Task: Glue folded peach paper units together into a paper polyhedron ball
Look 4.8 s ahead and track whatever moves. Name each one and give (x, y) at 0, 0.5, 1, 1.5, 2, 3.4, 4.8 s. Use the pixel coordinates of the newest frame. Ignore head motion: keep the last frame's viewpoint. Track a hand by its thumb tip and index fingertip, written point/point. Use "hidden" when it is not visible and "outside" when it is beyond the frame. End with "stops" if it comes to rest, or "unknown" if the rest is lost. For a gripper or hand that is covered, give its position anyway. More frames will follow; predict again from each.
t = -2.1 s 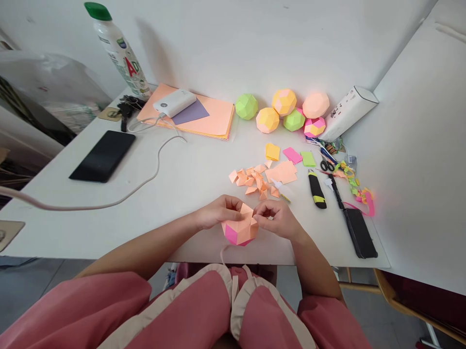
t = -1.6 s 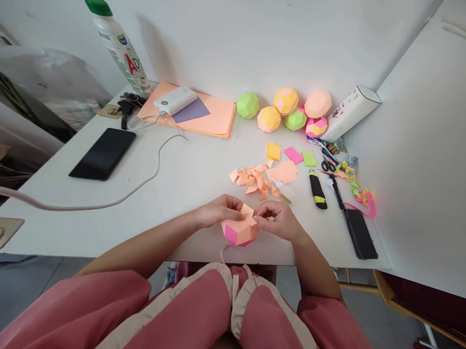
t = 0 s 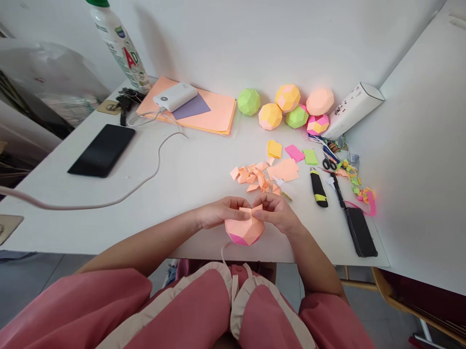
peach and pink paper polyhedron ball: (245, 227) (246, 228) (248, 219) (251, 210) (252, 211) (246, 213) (249, 205)
left hand: (251, 217)/(248, 217) (249, 223)/(240, 221) (250, 213)/(244, 214) (249, 203)/(250, 205) (249, 205)/(250, 208) (247, 212)/(254, 211) (246, 192)/(252, 198)
right hand: (253, 214)/(255, 208) (250, 215)/(252, 208) (260, 198)/(252, 192) (254, 210)/(254, 191) (254, 211)/(255, 193) (253, 209)/(250, 197) (263, 190)/(256, 189)

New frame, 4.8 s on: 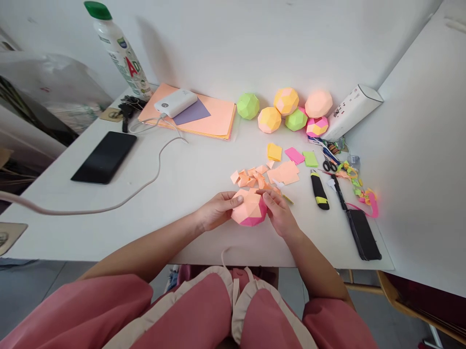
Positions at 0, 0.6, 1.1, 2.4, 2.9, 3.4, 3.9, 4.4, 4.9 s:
peach and pink paper polyhedron ball: (249, 208) (250, 200) (250, 199) (237, 190) (239, 192) (249, 200) (250, 206) (260, 194) (246, 202)
left hand: (246, 196)/(252, 202) (248, 191)/(255, 195) (248, 197)/(254, 198) (240, 199)/(241, 195) (242, 202)/(243, 194) (246, 208)/(250, 198) (244, 196)/(251, 202) (235, 182)/(247, 185) (237, 186)/(252, 186)
right hand: (263, 194)/(256, 193) (249, 205)/(254, 186) (248, 209)/(255, 187) unknown

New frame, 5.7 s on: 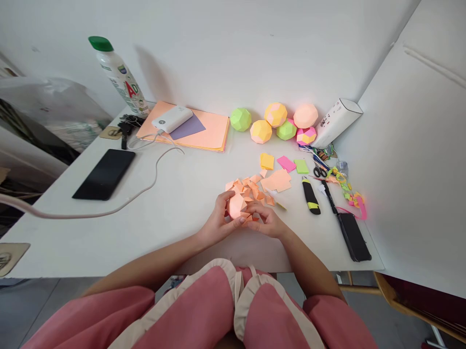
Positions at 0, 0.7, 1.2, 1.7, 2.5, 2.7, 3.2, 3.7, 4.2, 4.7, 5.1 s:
peach and pink paper polyhedron ball: (239, 207) (243, 226) (242, 227) (242, 233) (242, 234) (242, 233) (242, 234) (242, 234) stops
white glue bottle with yellow label: (277, 200) (277, 200) (276, 199) (275, 198) (282, 197) (284, 197) (279, 202) (276, 210) stops
left hand: (243, 218)/(235, 193) (246, 229)/(245, 222) (243, 218)/(239, 224) stops
right hand: (246, 224)/(243, 220) (251, 222)/(247, 219) (263, 200)/(259, 200) (275, 202)/(271, 196) (275, 198)/(273, 193) (281, 193)/(279, 189) (290, 203)/(281, 193) (283, 213)/(281, 199) (280, 220)/(280, 201) stops

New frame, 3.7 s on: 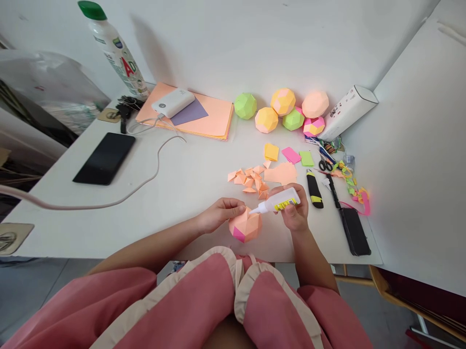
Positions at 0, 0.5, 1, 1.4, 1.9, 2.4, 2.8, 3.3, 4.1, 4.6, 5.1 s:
white glue bottle with yellow label: (280, 202) (280, 203) (279, 201) (279, 202) (280, 201) (282, 195) (292, 180) (283, 188) stops
right hand: (288, 206)/(286, 191) (284, 212)/(284, 193) (283, 210)/(285, 192) (283, 210)/(284, 193) (282, 210)/(283, 192) (292, 195)/(284, 187) (297, 183)/(301, 183) (282, 195)/(287, 197) (251, 217)/(248, 212) (250, 217)/(248, 213) (251, 215)/(251, 216)

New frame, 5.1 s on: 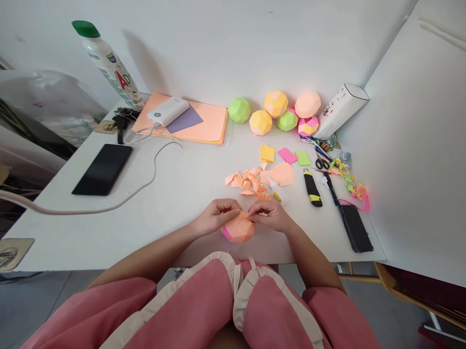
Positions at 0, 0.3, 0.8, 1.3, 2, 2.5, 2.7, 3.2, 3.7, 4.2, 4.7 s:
peach and pink paper polyhedron ball: (238, 228) (238, 228) (240, 228) (240, 227) (241, 226) (240, 224) (239, 212) (237, 203) (228, 215) (228, 204) (236, 197)
left hand: (242, 210)/(237, 220) (242, 212)/(235, 222) (245, 217)/(237, 226) (245, 217)/(237, 226) (243, 218)/(234, 227) (237, 202)/(242, 216) (227, 191)/(238, 190) (228, 183)/(248, 192) (224, 185)/(247, 194) (220, 181)/(241, 191) (221, 178)/(246, 183)
right hand: (248, 217)/(249, 219) (249, 219)/(249, 219) (247, 219)/(248, 217) (247, 218)/(248, 215) (250, 212)/(246, 209) (249, 217)/(247, 210) (251, 211)/(251, 204) (250, 216)/(250, 211) (272, 201)/(262, 201) (267, 193)/(264, 192) (249, 213)/(245, 203)

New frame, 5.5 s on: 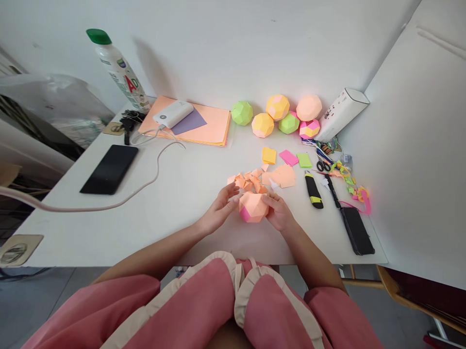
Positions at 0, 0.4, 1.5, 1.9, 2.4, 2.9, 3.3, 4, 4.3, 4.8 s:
peach and pink paper polyhedron ball: (253, 207) (249, 210) (243, 231) (243, 228) (241, 223) (241, 223) (241, 223) (240, 229) stops
white glue bottle with yellow label: (276, 190) (276, 190) (276, 190) (276, 190) (276, 190) (276, 190) (278, 197) (287, 186) (298, 186) (296, 186)
folded peach paper unit: hidden hidden (258, 194) (261, 193) (251, 204) (248, 204) (249, 213) hidden hidden hidden
left hand: (238, 196)/(239, 183) (243, 208)/(249, 193) (244, 223)/(236, 228) (244, 218)/(235, 224) stops
right hand: (262, 195)/(266, 204) (257, 197)/(251, 203) (255, 198)/(257, 197) (263, 195)/(262, 197) (254, 204)/(255, 208) (253, 207)/(254, 210) (269, 193)/(269, 192) (280, 189)/(287, 180) (288, 186)/(299, 181) (284, 183)/(296, 183)

